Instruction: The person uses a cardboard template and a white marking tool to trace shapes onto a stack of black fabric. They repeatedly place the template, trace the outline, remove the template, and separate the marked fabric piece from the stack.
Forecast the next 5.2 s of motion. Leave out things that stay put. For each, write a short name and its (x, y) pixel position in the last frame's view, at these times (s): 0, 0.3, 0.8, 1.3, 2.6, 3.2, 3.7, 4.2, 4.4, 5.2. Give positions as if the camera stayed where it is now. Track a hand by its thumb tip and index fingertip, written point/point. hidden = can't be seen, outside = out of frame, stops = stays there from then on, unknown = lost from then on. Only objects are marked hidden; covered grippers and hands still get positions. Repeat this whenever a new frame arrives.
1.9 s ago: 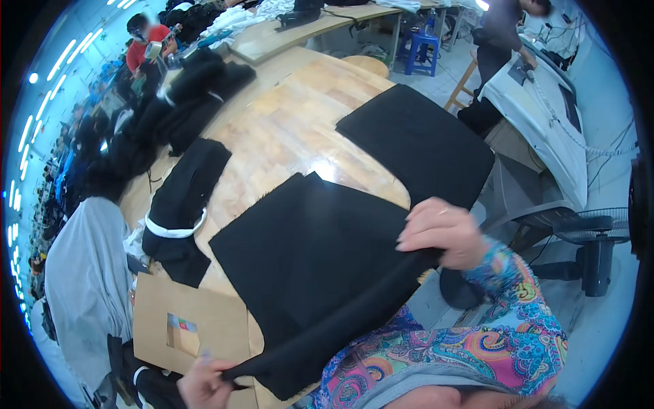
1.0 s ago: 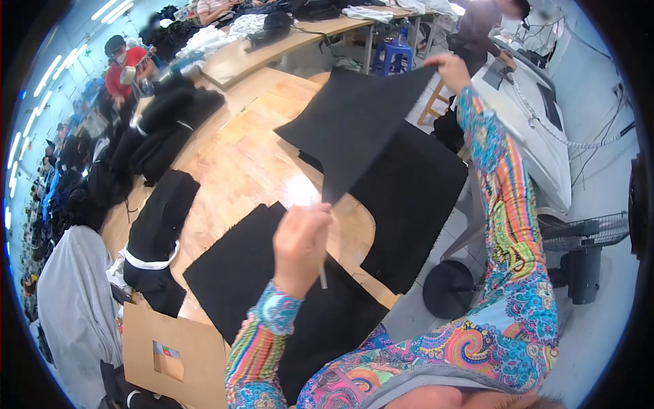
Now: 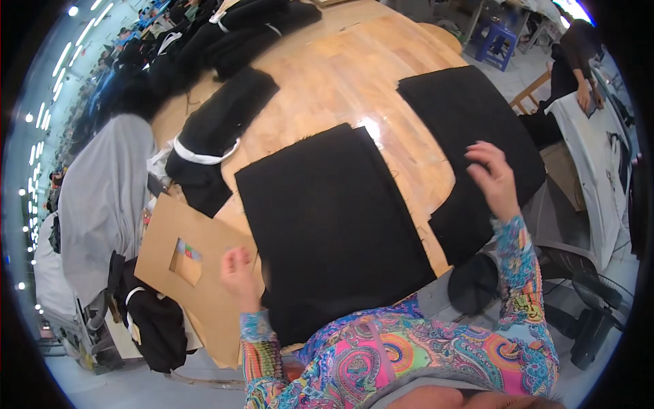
cardboard template with pocket cutout: (206, 266) (206, 266) (209, 268) (211, 268) (176, 284) (247, 240) (322, 245) (329, 244) (337, 246) (337, 240)
white marking pencil: hidden hidden hidden hidden hidden (146, 316) (223, 262) (232, 264) (233, 264) (286, 167)
left hand: (242, 252)/(244, 251) (184, 301)/(177, 304) (190, 301)/(184, 306) (181, 294)/(178, 298) (110, 339)/(111, 342) (149, 283)/(150, 281) (237, 242)/(232, 243) (246, 244)/(241, 245) (248, 245)/(242, 246) (298, 163)/(295, 153)
right hand: (473, 173)/(472, 160) (358, 387)/(345, 389) outside (321, 400)/outside (347, 315)/(337, 284) (358, 289)/(356, 273) (387, 303)/(384, 297) (398, 299)/(395, 290) (400, 298)/(396, 285) (392, 298)/(392, 285)

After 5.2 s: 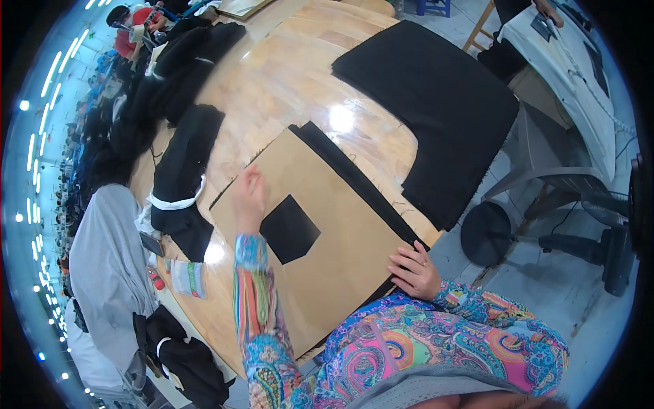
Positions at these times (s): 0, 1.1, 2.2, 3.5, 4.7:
white marking pencil: (251, 186) (281, 152) (279, 153) (281, 153) (263, 159)
left hand: (260, 179)/(255, 171) (287, 142)/(281, 138) (286, 140)/(283, 137) (287, 141)/(284, 139) (275, 152)/(272, 148)
right hand: (395, 281)/(391, 269) (392, 283)/(392, 271) (381, 288)/(377, 275) (388, 290)/(377, 281) (347, 221)/(323, 195)

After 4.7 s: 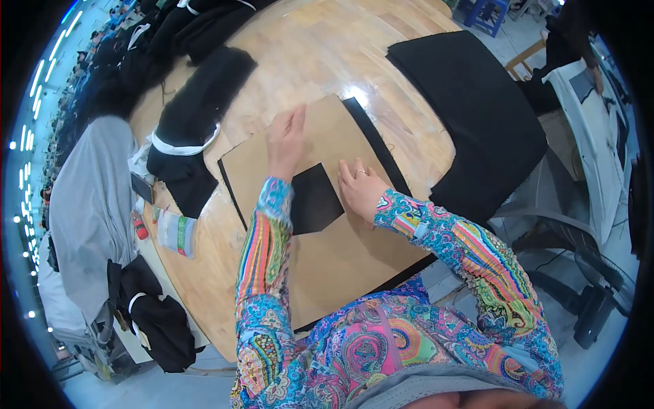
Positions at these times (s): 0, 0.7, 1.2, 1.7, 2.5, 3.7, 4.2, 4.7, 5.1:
white marking pencil: (289, 123) (295, 170) (282, 170) (254, 186) (255, 195) (249, 196) (254, 196) (264, 226) (254, 202)
left hand: (305, 119)/(302, 113) (312, 165)/(311, 163) (303, 165)/(302, 164) (275, 180)/(273, 180) (271, 187)/(270, 187) (260, 185)/(262, 188) (269, 185)/(267, 190) (280, 214)/(276, 217) (269, 189)/(266, 194)
right hand: (361, 207)/(342, 175) (374, 218)/(333, 168) (372, 220)/(332, 168) (373, 219)/(334, 166) stops

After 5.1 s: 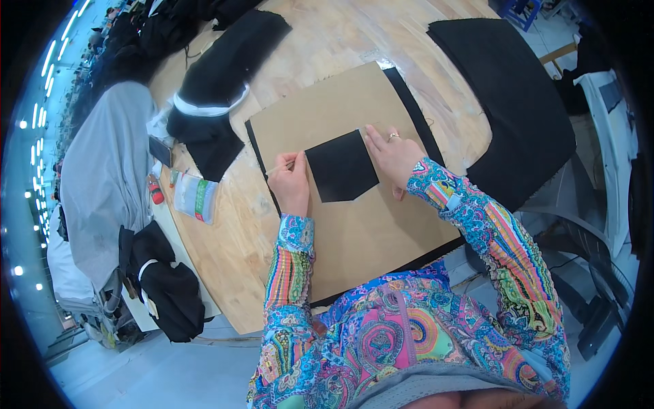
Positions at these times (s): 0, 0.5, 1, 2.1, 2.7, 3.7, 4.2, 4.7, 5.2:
white marking pencil: (283, 166) (290, 187) (296, 208) (286, 159) hidden hidden (296, 208) (313, 206) (352, 197)
left hand: (300, 153)/(297, 158) (315, 195)/(310, 198) (316, 193)/(310, 196) (302, 150)/(298, 154) (329, 200)/(325, 203) (331, 198)/(325, 202) (318, 200)/(313, 204) (338, 195)/(334, 199) (371, 184)/(368, 189)

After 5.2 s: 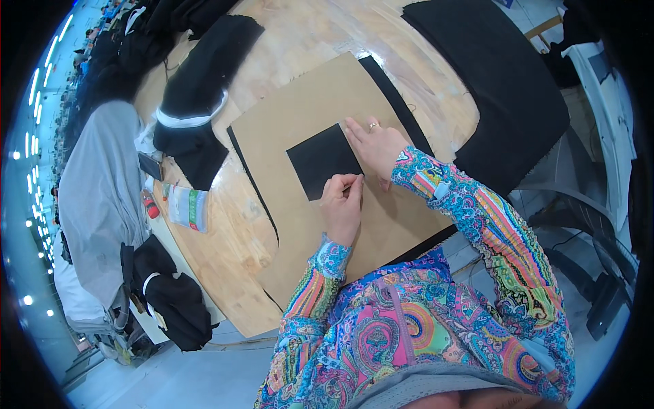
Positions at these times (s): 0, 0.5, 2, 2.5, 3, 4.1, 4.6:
white marking pencil: (340, 192) (333, 201) (305, 206) (321, 141) (326, 145) (317, 139) (352, 182)
left hand: (358, 177)/(355, 182) (344, 189)/(342, 193) (327, 186)/(326, 187) (334, 127)/(331, 128) (338, 133)/(335, 134) (335, 128)/(332, 128) (359, 178)/(357, 177)

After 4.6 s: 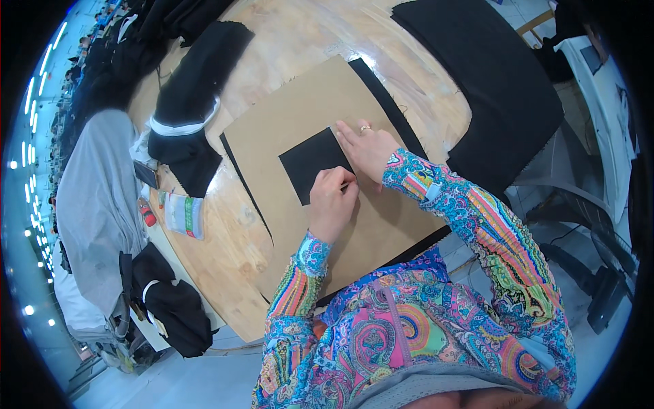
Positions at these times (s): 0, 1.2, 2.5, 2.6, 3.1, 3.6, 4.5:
black fabric panel: (325, 164) (325, 164) (325, 164) (325, 164) (325, 164) (333, 178) (328, 184)
cardboard template with pocket cutout: (360, 202) (340, 201) (217, 253) stops
white marking pencil: (344, 186) (270, 252) (312, 285) (305, 286) (307, 299) (284, 288) (300, 276)
left hand: (352, 181)/(349, 180) (276, 233)/(271, 231) (319, 298)/(319, 297) (312, 296)/(313, 295) (314, 293)/(312, 293) (305, 290)/(294, 285) (334, 269)/(316, 274)
right hand: (383, 181)/(342, 131) (395, 162)/(404, 124) (405, 249)/(405, 238) (406, 252)/(402, 237) (398, 248)/(396, 236) (397, 247)/(394, 236) (354, 234)/(357, 225)

